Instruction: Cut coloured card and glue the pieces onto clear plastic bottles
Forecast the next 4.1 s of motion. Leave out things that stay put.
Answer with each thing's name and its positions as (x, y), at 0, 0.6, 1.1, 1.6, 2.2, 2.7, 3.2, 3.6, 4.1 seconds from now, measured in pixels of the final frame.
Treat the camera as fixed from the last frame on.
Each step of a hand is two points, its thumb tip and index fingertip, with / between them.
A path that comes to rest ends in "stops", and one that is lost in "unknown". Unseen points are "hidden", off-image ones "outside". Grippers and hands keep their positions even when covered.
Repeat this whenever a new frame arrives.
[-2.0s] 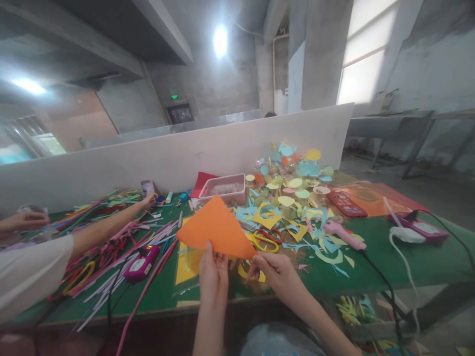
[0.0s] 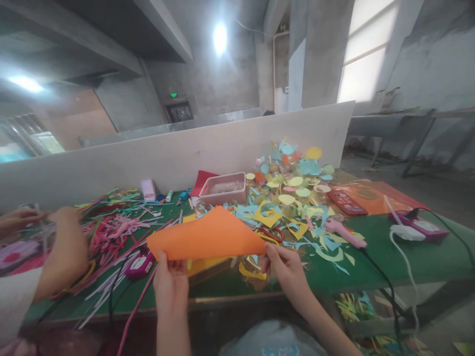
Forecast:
orange card sheet: (210, 237) (213, 235) (242, 232) (242, 232) (222, 231) (210, 232) (217, 251) (226, 243) (229, 231)
left hand: (163, 252)/(165, 244) (156, 255)/(162, 248) (188, 245)/(196, 249) unknown
right hand: (266, 244)/(264, 273) (275, 236)/(272, 265) (280, 231)/(277, 259) (268, 246)/(268, 269) (256, 259)/(255, 271) (249, 269)/(245, 251) (258, 260)/(247, 243) (254, 250)/(248, 250) (258, 246)/(257, 255)

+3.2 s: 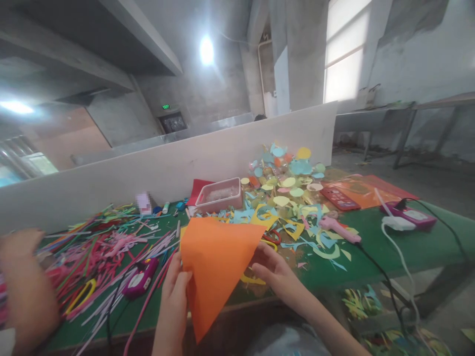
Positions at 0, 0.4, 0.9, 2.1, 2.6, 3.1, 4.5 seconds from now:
orange card sheet: (214, 260) (223, 251) (225, 238) (197, 231) (200, 231) (198, 224) (208, 226)
scissors with yellow and red handles: (270, 240) (270, 240) (270, 240) (270, 240) (246, 234) (258, 247) (261, 263)
left hand: (190, 267)/(188, 251) (210, 258)/(204, 247) (210, 257)/(202, 245) (190, 254)/(187, 254) (194, 254)/(192, 252) (191, 254)/(187, 254) (197, 253)/(193, 255)
right hand: (252, 266)/(243, 250) (250, 255)/(245, 256) (254, 251)/(255, 260) (264, 242)/(267, 238) (255, 230)/(264, 241) (264, 252)/(271, 252) (262, 274)/(265, 276)

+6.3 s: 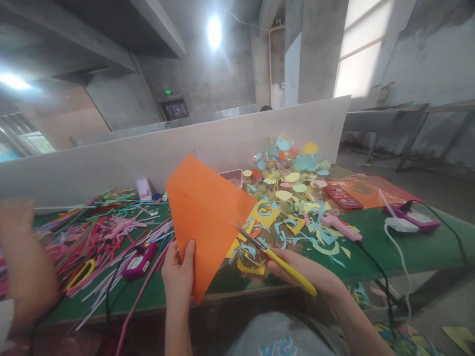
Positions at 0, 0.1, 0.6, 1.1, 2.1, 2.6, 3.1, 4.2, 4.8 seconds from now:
orange card sheet: (206, 214) (206, 214) (208, 216) (208, 216) (222, 218) (225, 218) (229, 223) (238, 230) (240, 235)
left hand: (192, 242)/(189, 242) (193, 241)/(189, 242) (195, 241)/(191, 241) (196, 241)/(191, 241) (206, 242)/(200, 241) (207, 242)/(202, 240) (210, 244)/(205, 240) (220, 247)/(217, 241) (225, 248)/(223, 242)
right hand: (262, 266)/(267, 271) (262, 266)/(267, 271) (262, 266)/(272, 274) (261, 267)/(273, 273) (260, 261)/(268, 269) (257, 262)/(269, 266) (259, 260)/(269, 266) (255, 254)/(270, 263) (255, 253)/(266, 262)

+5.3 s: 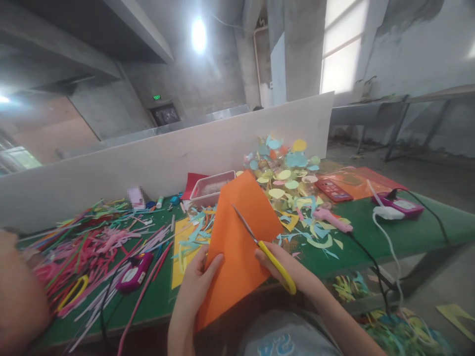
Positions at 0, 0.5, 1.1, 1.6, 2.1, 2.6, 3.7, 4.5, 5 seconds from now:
orange card sheet: (237, 243) (235, 249) (239, 261) (240, 265) (229, 267) (217, 247) (247, 222) (249, 232) (243, 221)
scissors with yellow and red handles: (265, 248) (265, 247) (267, 246) (266, 244) (255, 231) (238, 219) hidden (230, 207) (230, 207)
left hand: (221, 254)/(221, 248) (223, 255)/(221, 251) (229, 258)/(229, 252) (232, 260)/(235, 248) (225, 257)/(226, 252) (210, 246)/(208, 249) (221, 226)/(221, 234) (218, 221)/(219, 233) (219, 220)/(221, 230)
right hand: (249, 251)/(262, 262) (249, 249)/(263, 262) (251, 251)/(260, 258) (251, 247)/(259, 256) (242, 227)/(254, 250) (239, 226)/(246, 231) (259, 209)/(263, 222) unknown

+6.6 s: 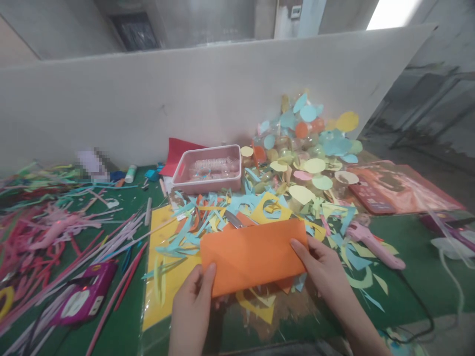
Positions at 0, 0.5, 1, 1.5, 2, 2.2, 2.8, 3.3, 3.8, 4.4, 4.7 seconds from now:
orange card sheet: (254, 256) (253, 254) (253, 254) (251, 251) (271, 238) (271, 236) (220, 238) (252, 239) (257, 238) (237, 238) (251, 237)
left hand: (217, 264)/(213, 287) (215, 259)/(205, 289) (213, 262)/(201, 294) (208, 260)/(199, 291) (222, 253)/(224, 273) (223, 254)/(225, 275) (184, 260)/(189, 280) (220, 281)/(222, 292) (222, 263)/(219, 260) (237, 269)/(227, 287) (234, 280)/(227, 298)
right hand: (291, 241)/(288, 249) (289, 238)/(283, 242) (290, 237)/(287, 245) (297, 233)/(285, 233) (223, 291)/(216, 277) (226, 279)/(217, 267) (324, 212)/(338, 238) (272, 245)/(261, 250) (277, 232)/(279, 245) (255, 261)/(259, 233) (265, 239)/(259, 240)

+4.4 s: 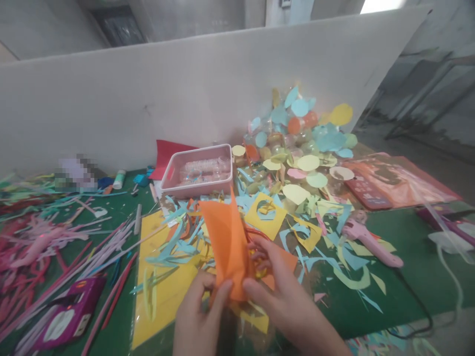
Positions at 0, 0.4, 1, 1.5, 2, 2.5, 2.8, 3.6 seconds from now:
orange card sheet: (229, 247) (243, 246) (206, 255) (153, 250) (150, 231) (146, 210) (144, 192) (153, 198)
scissors with yellow and red handles: (254, 245) (254, 245) (254, 245) (254, 245) (248, 250) (258, 283) (250, 271) (250, 279)
left hand: (228, 283)/(219, 302) (223, 296)/(218, 315) (175, 273)/(175, 270) (131, 291)/(131, 286) unknown
right hand: (247, 273)/(252, 240) (257, 247)/(252, 248) (270, 235)/(260, 238) (252, 253)/(251, 247) (253, 254)/(256, 244) (276, 330)/(259, 288) (256, 311)/(248, 281) (248, 304)/(250, 289)

